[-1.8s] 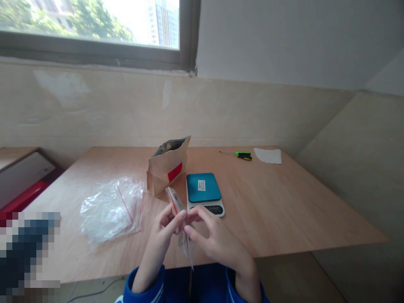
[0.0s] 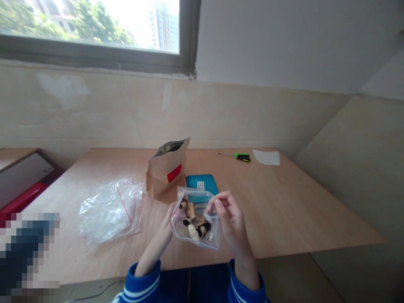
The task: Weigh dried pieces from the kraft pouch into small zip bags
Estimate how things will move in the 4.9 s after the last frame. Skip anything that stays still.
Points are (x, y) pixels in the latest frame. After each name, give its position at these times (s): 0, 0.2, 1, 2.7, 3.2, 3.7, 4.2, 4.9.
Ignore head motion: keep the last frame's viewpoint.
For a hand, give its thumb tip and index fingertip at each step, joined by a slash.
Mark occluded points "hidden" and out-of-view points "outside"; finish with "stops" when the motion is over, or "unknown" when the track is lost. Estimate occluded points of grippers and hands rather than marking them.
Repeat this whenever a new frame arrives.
small clear zip bag with red seal: (196, 219) (195, 213) (187, 216) (158, 215) (159, 213) stops
handful of dried peel pieces: (194, 226) (194, 216) (184, 223) (155, 224) (155, 219) (159, 214) (166, 156) (172, 150)
left hand: (181, 205)/(184, 205) (180, 199)/(191, 197) (177, 203)/(182, 201) (156, 205)/(159, 202) (156, 210)/(158, 204) unknown
right hand: (216, 199)/(214, 205) (212, 197)/(210, 200) (185, 207)/(188, 195) (161, 205)/(156, 213) (153, 234)/(155, 223) (160, 222)/(157, 220) (168, 168)/(169, 151) (177, 154)/(165, 141)

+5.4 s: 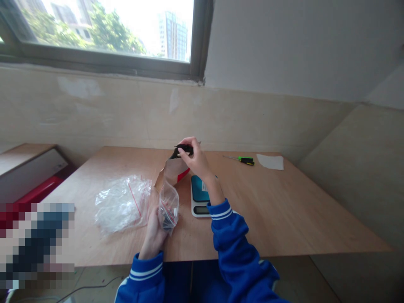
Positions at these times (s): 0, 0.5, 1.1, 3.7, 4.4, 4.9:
small clear zip bag with red seal: (168, 207) (168, 206) (169, 207) (163, 212) (140, 206) (127, 203)
kraft paper pouch with red label: (175, 168) (178, 168) (179, 170) (183, 174) stops
small bunch of dried peel pieces: (167, 222) (167, 222) (167, 222) (171, 205) (163, 203) (162, 203)
left hand: (166, 207)/(166, 204) (164, 206)/(165, 204) (164, 206)/(166, 204) (158, 202)/(162, 195) unknown
right hand: (180, 149)/(182, 144) (190, 145)/(190, 146) (194, 142)/(185, 152) (170, 220)/(169, 210) (164, 208)/(161, 204) (162, 207)/(159, 202)

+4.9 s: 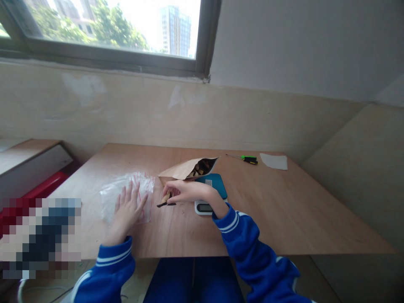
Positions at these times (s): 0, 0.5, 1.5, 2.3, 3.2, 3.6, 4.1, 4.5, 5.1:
kraft paper pouch with red label: (188, 170) (188, 170) hidden (187, 171) (178, 161) (179, 160) (186, 161) (186, 162) (189, 164)
small bunch of dried peel pieces: (167, 199) (166, 199) (182, 191) hidden hidden hidden hidden hidden hidden
left hand: (143, 197)/(141, 184) (138, 190)/(138, 185) unknown
right hand: (167, 204)/(164, 199) (166, 203)/(163, 199) (189, 195)/(180, 185) (201, 157)/(193, 159) (184, 141)/(181, 140) (186, 153)/(194, 132) (222, 186)/(231, 163) (233, 196)/(237, 182) (232, 198)/(231, 186)

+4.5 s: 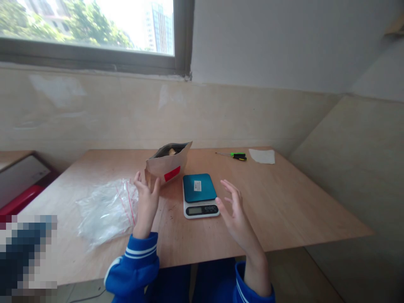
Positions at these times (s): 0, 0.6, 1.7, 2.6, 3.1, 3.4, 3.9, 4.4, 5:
kraft paper pouch with red label: (168, 166) (172, 168) (164, 168) (162, 173) (155, 174) stops
left hand: (159, 178)/(141, 170) (158, 178)/(150, 170) (142, 172)/(145, 172) (140, 178)/(143, 175) (131, 179)/(139, 176) (145, 184)/(151, 178) (150, 201)/(152, 198) (155, 200)/(155, 202) (159, 198)/(151, 197)
right hand: (218, 198)/(222, 182) (218, 200)/(217, 187) (219, 201)/(216, 194) (220, 204)/(220, 195) (211, 206)/(220, 193) (210, 208)/(219, 193) (218, 199)/(225, 192) (231, 210)/(228, 206) (231, 212)/(228, 208)

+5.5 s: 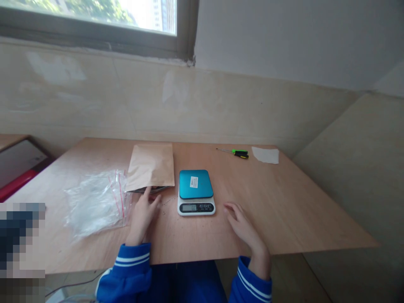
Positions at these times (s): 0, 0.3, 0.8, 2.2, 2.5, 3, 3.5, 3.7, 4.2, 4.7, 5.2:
triangular dried peel piece: hidden hidden hidden (179, 199) (194, 186) (199, 188) stops
left hand: (160, 195)/(155, 185) (153, 196)/(151, 187) (155, 194)/(149, 190) (179, 210)/(175, 195) (164, 204)/(162, 188) (135, 200)/(137, 190) (138, 190)/(138, 178) (132, 188)/(133, 178) (132, 180)/(134, 179) (132, 188)/(134, 186) (142, 192)/(143, 190)
right hand: (227, 210)/(224, 206) (227, 208)/(223, 206) (227, 210)/(223, 206) (179, 202)/(182, 191) (193, 189)/(198, 182) (197, 193)/(203, 182) (208, 194)/(201, 191) (213, 194)/(206, 191) (192, 197)/(184, 195) (146, 193)/(146, 181) (160, 192)/(156, 185)

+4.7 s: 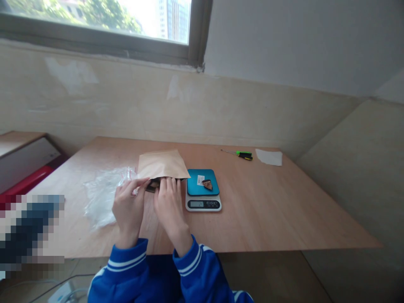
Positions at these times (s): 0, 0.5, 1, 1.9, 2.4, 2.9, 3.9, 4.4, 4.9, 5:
dark curled dried peel piece: hidden hidden (171, 187) (199, 186) stops
bunch of pale dried peel pieces: hidden hidden hidden hidden hidden hidden (171, 195) (212, 172) (209, 175) (211, 176)
left hand: (147, 182)/(148, 181) (155, 186)/(156, 185) (155, 186)/(155, 185) (148, 187)/(148, 183) (151, 188)/(153, 185) (150, 191)/(152, 188) stops
right hand: (158, 187)/(158, 177) (170, 188)/(166, 181) (169, 190)/(165, 190) (197, 188)/(191, 187) (165, 196)/(158, 183) (154, 194)/(151, 186) (175, 197)/(169, 191) (217, 175)/(215, 174) (210, 170)/(210, 173) (210, 171)/(210, 174)

